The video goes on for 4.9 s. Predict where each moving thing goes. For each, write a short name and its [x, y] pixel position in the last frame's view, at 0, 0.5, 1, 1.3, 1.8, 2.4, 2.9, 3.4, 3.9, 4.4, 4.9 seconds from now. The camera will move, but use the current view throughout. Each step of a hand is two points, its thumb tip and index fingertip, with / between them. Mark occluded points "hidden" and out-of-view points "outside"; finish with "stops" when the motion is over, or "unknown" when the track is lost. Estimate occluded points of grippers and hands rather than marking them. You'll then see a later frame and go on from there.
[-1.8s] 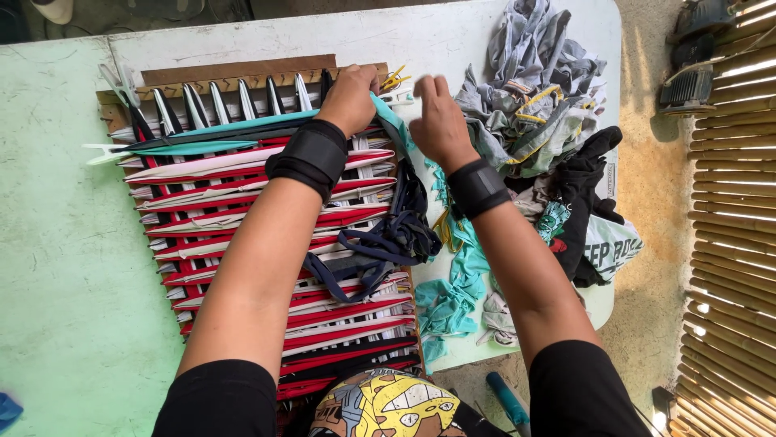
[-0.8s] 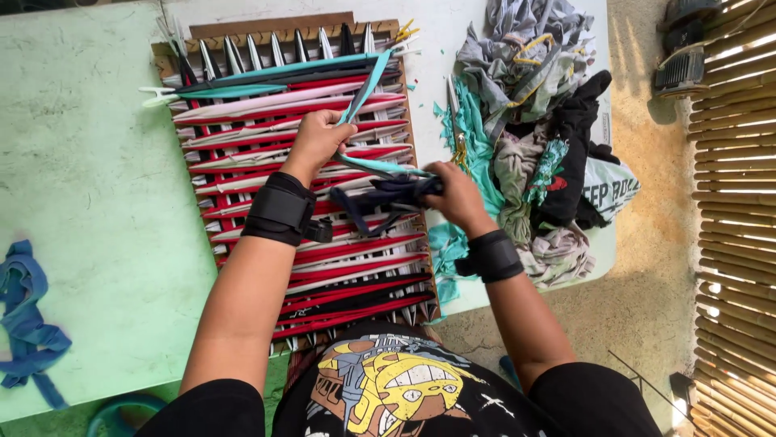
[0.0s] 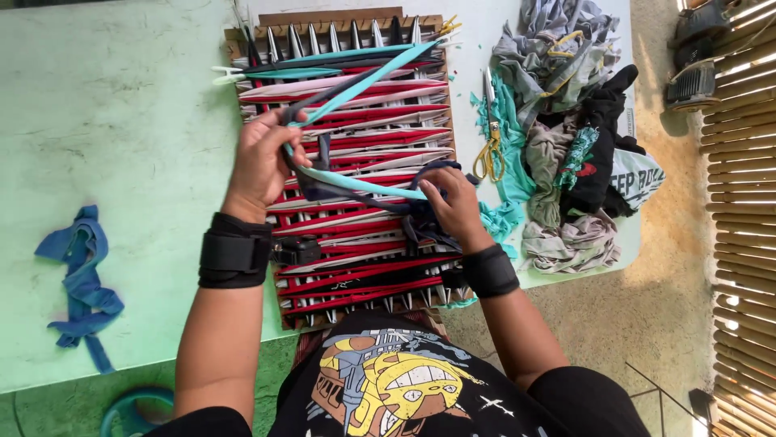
teal fabric strip: [303, 127] [235, 130] [310, 96] [327, 59] [328, 113] [319, 98] [184, 35] [246, 49] [243, 43] [234, 92] [235, 97]
navy fabric strip: [352, 194] [286, 155] [235, 180] [278, 176] [304, 132] [310, 152] [238, 122] [247, 168] [250, 174] [260, 184] [254, 177]
left hand: [293, 128]/[304, 119] [210, 149]/[221, 114] [213, 115]/[206, 99] [298, 48]/[296, 42] [334, 109]/[330, 104] [329, 98]/[334, 103] [179, 8]/[174, 12] [234, 58]/[222, 60] [226, 47]/[226, 59] [229, 60]/[234, 75] [222, 50]/[221, 42]
right hand: [422, 184]/[423, 180] [378, 78]/[365, 68] [352, 52]/[354, 59] [300, 78]/[307, 79] [285, 146]/[293, 131] [299, 166]/[299, 162] [267, 45]/[270, 19] [208, 79]/[217, 82] [208, 69]/[214, 60] [254, 55]/[254, 44] [253, 53]/[254, 50]

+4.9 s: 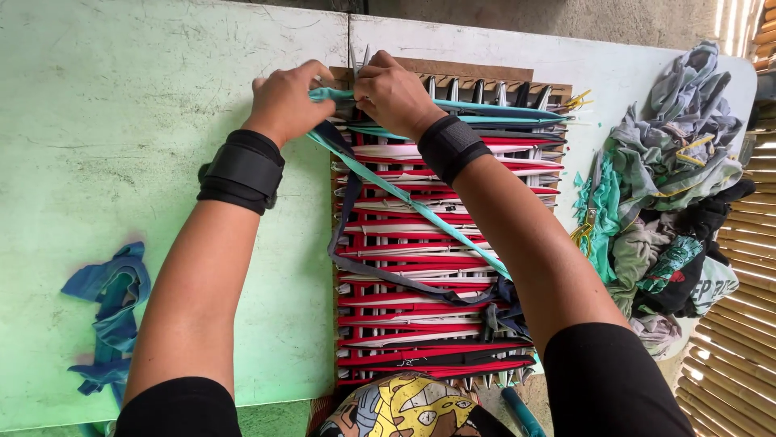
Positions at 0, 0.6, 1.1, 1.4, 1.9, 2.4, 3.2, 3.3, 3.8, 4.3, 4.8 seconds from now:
teal fabric strip: [330, 148] [333, 152] [330, 151] [345, 139] [353, 142] [357, 135] [358, 137] [361, 137] [373, 135] [383, 139] [386, 148]
navy fabric strip: [336, 243] [338, 243] [335, 239] [366, 232] [373, 230] [381, 220] [381, 218] [382, 219] [396, 219] [418, 223] [423, 232]
left hand: [327, 93]/[325, 80] [324, 100]/[322, 96] [328, 79]/[322, 80] [342, 70]/[341, 62] [338, 66]/[342, 42] [346, 64]/[334, 27] [356, 72]/[338, 28] [357, 75]/[338, 30] [359, 77]/[342, 38] [345, 72]/[355, 67] [361, 110]/[357, 68]
right hand: [361, 102]/[364, 100] [364, 105]/[362, 97] [366, 109]/[370, 104] [367, 110]/[371, 99] [373, 79]/[366, 37] [356, 68]/[355, 58] [359, 69]/[356, 57] [357, 66]/[357, 52] [366, 61]/[352, 43] [374, 89]/[372, 78] [386, 130]/[376, 113]

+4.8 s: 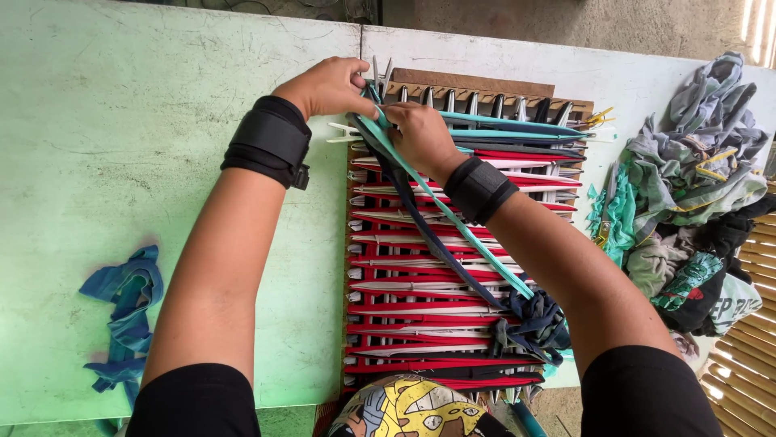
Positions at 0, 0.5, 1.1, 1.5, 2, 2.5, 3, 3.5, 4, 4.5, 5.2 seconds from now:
teal fabric strip: [394, 152] [375, 126] [389, 154] [382, 153] [383, 155] [382, 216] outside outside outside outside [405, 427]
navy fabric strip: [429, 237] [430, 237] [425, 230] [425, 230] [428, 230] [436, 260] [408, 342] [541, 342] [448, 336] [458, 346] [442, 303]
gray clothespin: [382, 75] [382, 75] [376, 68] [379, 60] [368, 72] [361, 83] [361, 83] hidden hidden hidden hidden
left hand: [370, 114]/[367, 73] [382, 119]/[358, 119] [366, 119]/[369, 127] [368, 124]/[369, 133] [369, 120]/[369, 124] [378, 161]/[356, 135] [398, 287]/[394, 266] [372, 302]/[372, 297] [391, 351]/[387, 348] [377, 333]/[376, 340] [355, 299]/[346, 298]
right hand: [394, 134]/[384, 118] [396, 164]/[374, 155] [365, 53]/[396, 42] [381, 29]/[386, 30] [367, 44]/[378, 43] [410, 182]/[402, 149] [405, 378]/[396, 330] [468, 343]/[466, 331] [558, 322]/[568, 312] [636, 345]/[678, 328] [538, 314]/[538, 311]

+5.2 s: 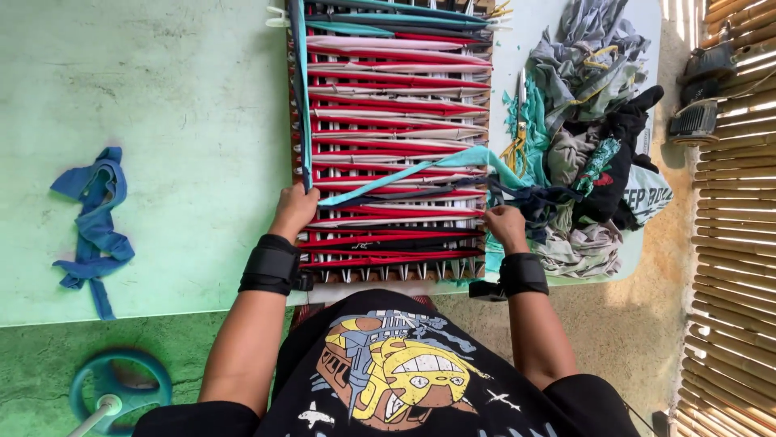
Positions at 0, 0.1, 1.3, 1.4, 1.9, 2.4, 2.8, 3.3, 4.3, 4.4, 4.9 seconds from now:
teal fabric strip: [333, 199] [337, 192] [464, 112] [473, 115] [423, 141] [423, 141] [423, 141] [425, 107] [297, 232] [304, 234] [302, 241]
navy fabric strip: [394, 197] [394, 189] [336, 190] [339, 195] [368, 213] [333, 226] [322, 203] [295, 209] [336, 214] [341, 214] [388, 231]
left hand: [313, 188]/[307, 195] [317, 181]/[311, 187] [329, 172]/[339, 172] [332, 183]/[344, 178] [372, 220]/[382, 229] [316, 186]/[335, 191] [328, 218]/[329, 221] [293, 225]/[307, 234] [339, 229]/[342, 239] [343, 232]/[346, 240] [353, 238]/[344, 249]
right hand: [486, 214]/[487, 215] [490, 206]/[492, 206] [502, 150]/[510, 145] [519, 154]/[526, 150] [370, 190]/[358, 198] [341, 265]/[351, 261] [425, 160]/[429, 146] [459, 107]/[462, 104] [355, 256]/[364, 256] [350, 257]/[358, 256] [347, 256]/[349, 251]

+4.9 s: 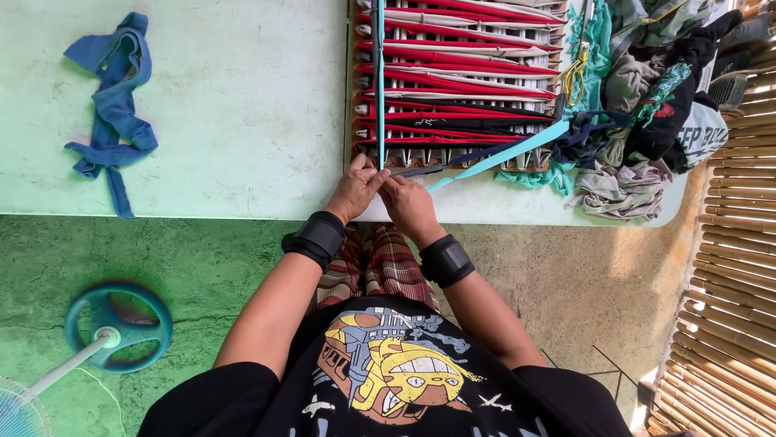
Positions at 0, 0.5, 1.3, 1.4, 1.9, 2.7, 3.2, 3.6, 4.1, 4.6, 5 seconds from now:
teal fabric strip: [381, 127] [378, 122] [377, 117] [378, 113] [382, 106] [386, 103] [414, 115] stops
navy fabric strip: [424, 169] [463, 157] [450, 161] [452, 162] [445, 162] [447, 156] [404, 171] [411, 174] stops
left hand: [387, 172]/[374, 184] [380, 174]/[373, 177] [359, 168]/[362, 170] [356, 150]/[367, 143] [372, 153]/[373, 157] [375, 159]/[367, 152] [364, 147]/[365, 148] [364, 156]/[364, 150] stops
right hand: [380, 189]/[382, 184] [382, 163]/[387, 166] [373, 170]/[377, 167] [374, 171]/[377, 168] [391, 177]/[387, 163] [380, 153]/[384, 144] [429, 155]/[434, 147] [539, 180]/[551, 176] [532, 166]/[525, 151] [512, 173]/[510, 147] [510, 174]/[513, 144]

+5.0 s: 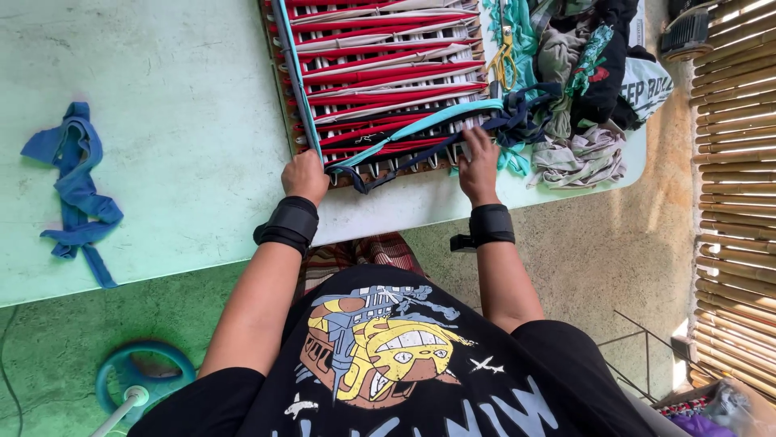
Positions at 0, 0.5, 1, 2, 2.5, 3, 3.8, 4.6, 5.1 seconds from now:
teal fabric strip: [313, 134] [314, 131] [318, 128] [305, 140] [307, 139] [321, 115] [326, 121] [326, 130] [328, 153]
navy fabric strip: [366, 183] [367, 183] [373, 183] [361, 182] [362, 186] [371, 167] [371, 165] [353, 153] [367, 165]
white clothespin: hidden hidden hidden outside outside [413, 14] [336, 168] [334, 180] [334, 180]
left hand: [317, 174]/[315, 169] [318, 170]/[317, 169] [322, 168]/[322, 164] [317, 176]/[309, 170] [318, 176]/[311, 170] [325, 153]/[328, 154] [324, 152]/[326, 148] [326, 160]/[323, 155] [329, 184]/[324, 178]
right hand: [463, 161]/[456, 131] [485, 132]/[502, 111] [510, 52]/[520, 32] outside outside [417, 43]/[432, 33] [339, 188]/[348, 172] [366, 165]/[363, 135] [404, 162]/[396, 154]

